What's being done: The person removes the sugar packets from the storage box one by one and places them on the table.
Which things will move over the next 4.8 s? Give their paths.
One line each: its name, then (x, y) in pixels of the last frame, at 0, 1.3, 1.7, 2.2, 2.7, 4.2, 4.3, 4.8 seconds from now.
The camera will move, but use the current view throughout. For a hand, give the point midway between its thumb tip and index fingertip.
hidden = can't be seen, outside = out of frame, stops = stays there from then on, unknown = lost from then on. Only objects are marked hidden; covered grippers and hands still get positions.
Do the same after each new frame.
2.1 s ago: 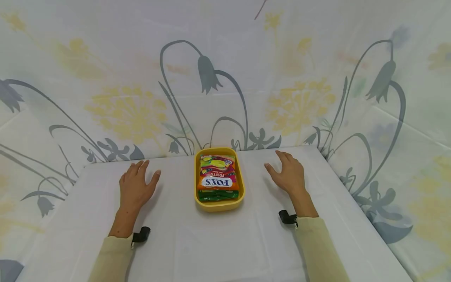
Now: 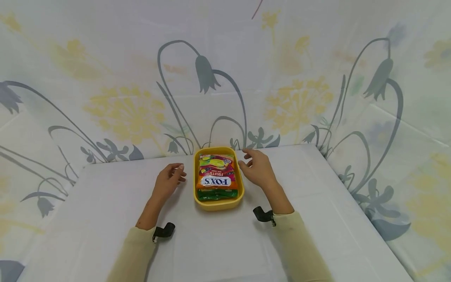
red and orange Fox's candy packet: (217, 172) (215, 171) (213, 172) (212, 171) (212, 171) (231, 158) (233, 157) (244, 154)
left hand: (186, 165) (196, 167) stops
right hand: (242, 156) (225, 166) (225, 166) (223, 168) (223, 166) (243, 152) (245, 151) (256, 147)

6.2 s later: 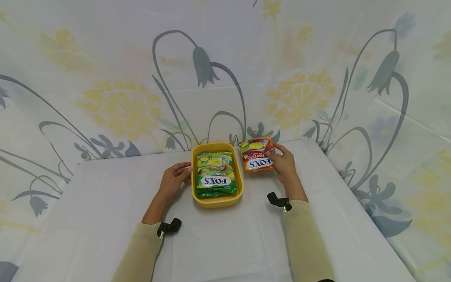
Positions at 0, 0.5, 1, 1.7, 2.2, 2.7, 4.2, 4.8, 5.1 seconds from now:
right hand: (272, 146) (270, 149) (271, 152) (271, 143) (258, 140) (246, 143) (220, 165) (223, 163) (224, 159)

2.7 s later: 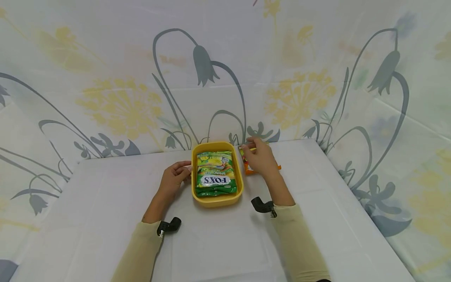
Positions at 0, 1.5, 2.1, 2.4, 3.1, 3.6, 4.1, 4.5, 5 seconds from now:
green Fox's candy packet: (216, 173) (214, 173) (214, 172) (214, 171) (214, 171) (214, 170) (215, 167) (221, 159) (234, 151)
right hand: (246, 142) (220, 164) (223, 162) (224, 159) (224, 160) (222, 160) (224, 157) (232, 151) (245, 144)

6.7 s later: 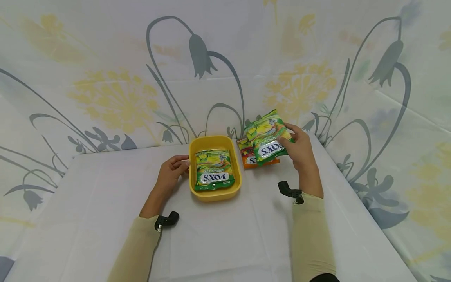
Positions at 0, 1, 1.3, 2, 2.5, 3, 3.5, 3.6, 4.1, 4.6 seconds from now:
green Fox's candy packet: (269, 138) (289, 140) (293, 142) (294, 146) stops
right hand: (282, 130) (305, 135) (309, 138) (309, 142) (311, 146) (305, 135) (287, 127) (282, 127) (261, 131) (249, 134)

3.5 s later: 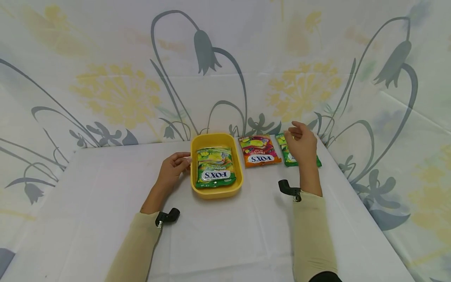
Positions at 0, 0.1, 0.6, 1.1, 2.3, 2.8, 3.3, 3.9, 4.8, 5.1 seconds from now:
right hand: (290, 126) (285, 126) (263, 129) (251, 133) (220, 154) (219, 156) (220, 159) (221, 159) (230, 151) (234, 149)

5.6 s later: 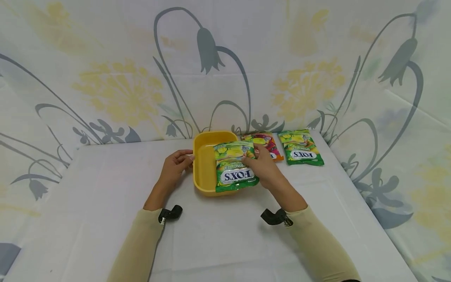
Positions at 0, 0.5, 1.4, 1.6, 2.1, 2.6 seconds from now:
green Fox's candy packet: (235, 166) (250, 173) (272, 185) stops
right hand: (249, 150) (264, 159) (281, 168) (282, 171) (283, 173) (285, 175)

